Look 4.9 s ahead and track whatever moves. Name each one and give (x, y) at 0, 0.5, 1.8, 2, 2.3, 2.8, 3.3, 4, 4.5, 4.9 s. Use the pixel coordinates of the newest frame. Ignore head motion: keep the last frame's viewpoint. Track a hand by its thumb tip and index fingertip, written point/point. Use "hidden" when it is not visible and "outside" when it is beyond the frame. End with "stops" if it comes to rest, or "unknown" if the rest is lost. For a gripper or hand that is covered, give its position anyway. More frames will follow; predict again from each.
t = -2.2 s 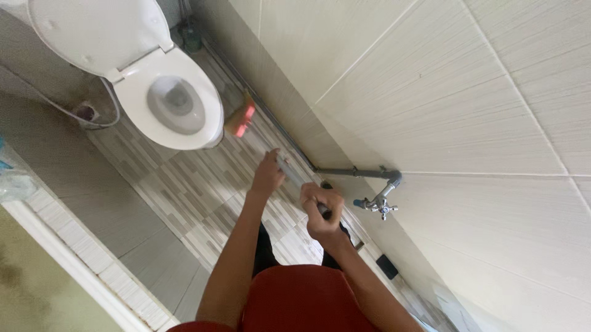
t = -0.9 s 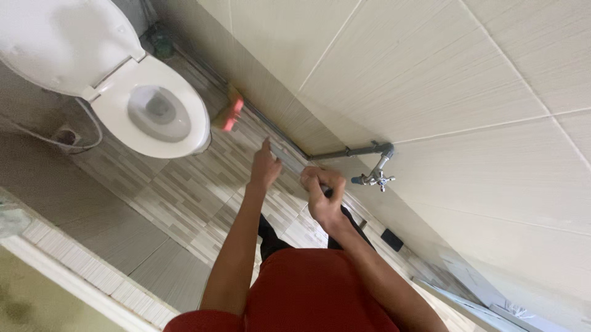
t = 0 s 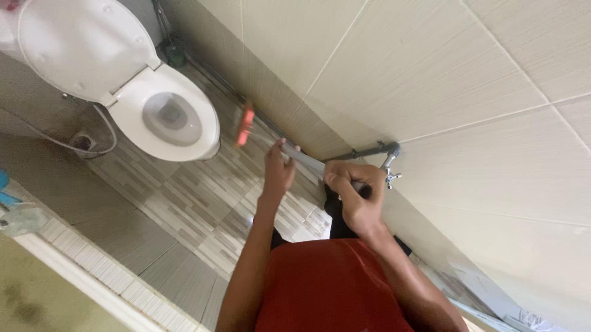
broom with orange head and gray handle: (286, 149) (288, 147) (279, 170) (283, 170) (301, 181) (287, 168) (306, 181) (281, 167) (298, 181) (325, 212)
left hand: (295, 152)/(282, 138) (289, 156)/(281, 141) (284, 164)/(270, 155) (289, 167)/(274, 159) (307, 178)/(293, 178) (291, 163)/(279, 154) (310, 179)/(301, 173) (286, 162)/(271, 149) (299, 179)/(289, 165) (324, 206)/(314, 192)
right hand: (335, 177)/(349, 198) (329, 173)/(332, 175) (298, 201)/(301, 211) (301, 197)/(304, 209) (319, 201)/(326, 215) (322, 201)/(322, 207) (330, 203)/(332, 201) (316, 203)/(322, 212) (330, 224)/(333, 230) (358, 257)/(362, 261)

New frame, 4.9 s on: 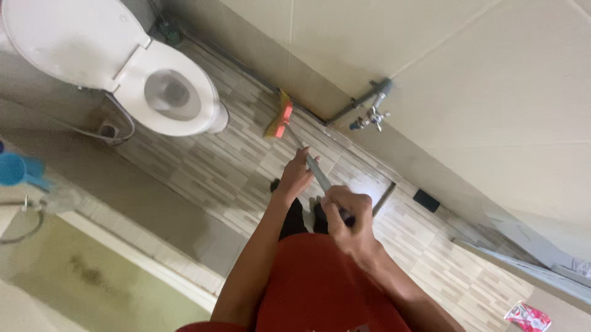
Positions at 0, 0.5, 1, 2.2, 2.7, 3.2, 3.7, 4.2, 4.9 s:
broom with orange head and gray handle: (309, 161) (355, 195) (452, 250) (400, 224) (365, 191) (296, 159) (241, 168) (260, 149) (267, 142)
left hand: (318, 158)/(308, 146) (357, 184)/(344, 174) (374, 214)/(369, 194) (452, 248)/(425, 259) (388, 207)/(367, 225) (295, 171)/(288, 195) (260, 178)/(245, 207) (242, 162)/(231, 184) (287, 158)/(263, 176)
right hand: (330, 199)/(333, 202) (378, 240)/(388, 252) (504, 276)/(509, 293) (397, 218)/(390, 226) (349, 188)/(349, 172) (293, 158)/(290, 155) (247, 172)/(246, 164) (274, 152)/(269, 147) (278, 159)/(271, 139)

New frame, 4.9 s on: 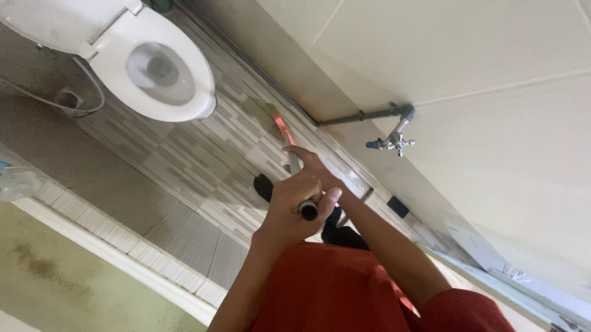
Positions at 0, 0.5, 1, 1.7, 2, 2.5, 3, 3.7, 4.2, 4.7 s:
broom with orange head and gray handle: (293, 160) (338, 171) (405, 211) (458, 263) (441, 263) (464, 288) outside outside outside outside
left hand: (338, 193)/(309, 207) (395, 198)/(371, 211) (475, 233)/(450, 243) (490, 263)/(474, 274) (467, 266)/(464, 274) (475, 281)/(476, 287) outside (477, 311)/(473, 305) (485, 309)/(482, 305) (466, 308)/(464, 302)
right hand: (289, 171)/(283, 150) (339, 201)/(337, 174) (405, 222)/(404, 212) (507, 288)/(519, 272) (507, 316)/(505, 300) (494, 317)/(500, 309) outside outside outside outside

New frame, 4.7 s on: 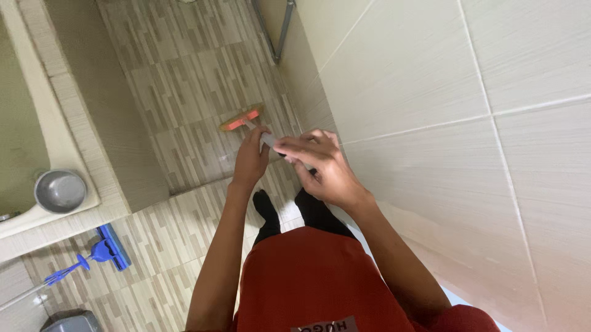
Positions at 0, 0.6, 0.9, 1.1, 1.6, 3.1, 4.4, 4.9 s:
broom with orange head and gray handle: (267, 138) (244, 169) (245, 176) (249, 176) (250, 179) (262, 175) (255, 172) (253, 174)
left hand: (268, 144)/(267, 131) (252, 171)/(247, 158) (252, 176)/(249, 165) (254, 176)/(251, 166) (257, 178)/(254, 167) (266, 178)/(262, 166) (261, 177)/(257, 164) (259, 178)/(256, 165)
right hand: (297, 162)/(277, 149) (271, 181)/(251, 177) (269, 191)/(253, 185) (275, 191)/(259, 183) (275, 196)/(261, 188) (290, 193)/(279, 187) (283, 191)/(269, 184) (281, 192)/(266, 187)

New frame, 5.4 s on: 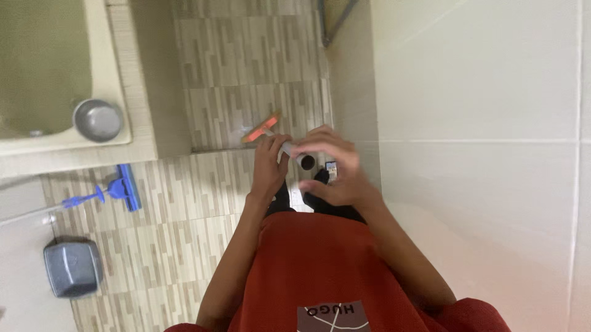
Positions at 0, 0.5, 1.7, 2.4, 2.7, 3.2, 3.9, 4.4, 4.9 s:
broom with orange head and gray handle: (285, 147) (280, 149) (222, 273) outside outside outside outside outside (176, 322)
left hand: (288, 152)/(289, 137) (288, 155)/(275, 135) (234, 245)/(221, 248) (243, 308)/(235, 318) (254, 320)/(248, 330) (246, 299)/(240, 305) (211, 275)/(198, 274) (196, 303)/(184, 313) (192, 283)/(181, 288)
right hand: (299, 176)/(298, 150) (304, 153)/(315, 170) (205, 288)/(223, 273) outside outside outside outside outside outside

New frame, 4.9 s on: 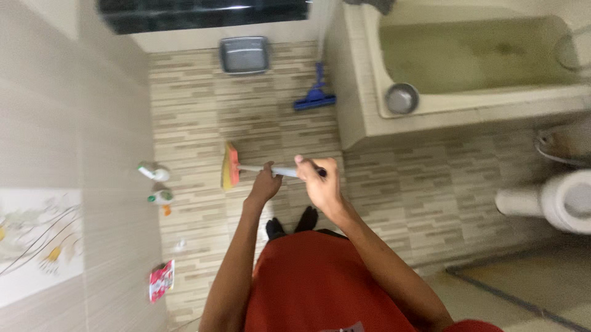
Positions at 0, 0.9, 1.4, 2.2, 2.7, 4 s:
broom with orange head and gray handle: (276, 171) (404, 177) (407, 178) (305, 176) (255, 154) (181, 134)
left hand: (281, 174)/(271, 163) (376, 171)/(386, 169) (371, 180)/(386, 178) (294, 172)/(283, 169) (257, 162)/(251, 151) (209, 146)/(198, 134)
right hand: (301, 160)/(303, 179) (401, 178)/(411, 198) (395, 193)/(410, 215) (387, 181)/(386, 203) (327, 156)/(334, 184) (146, 116)/(160, 140)

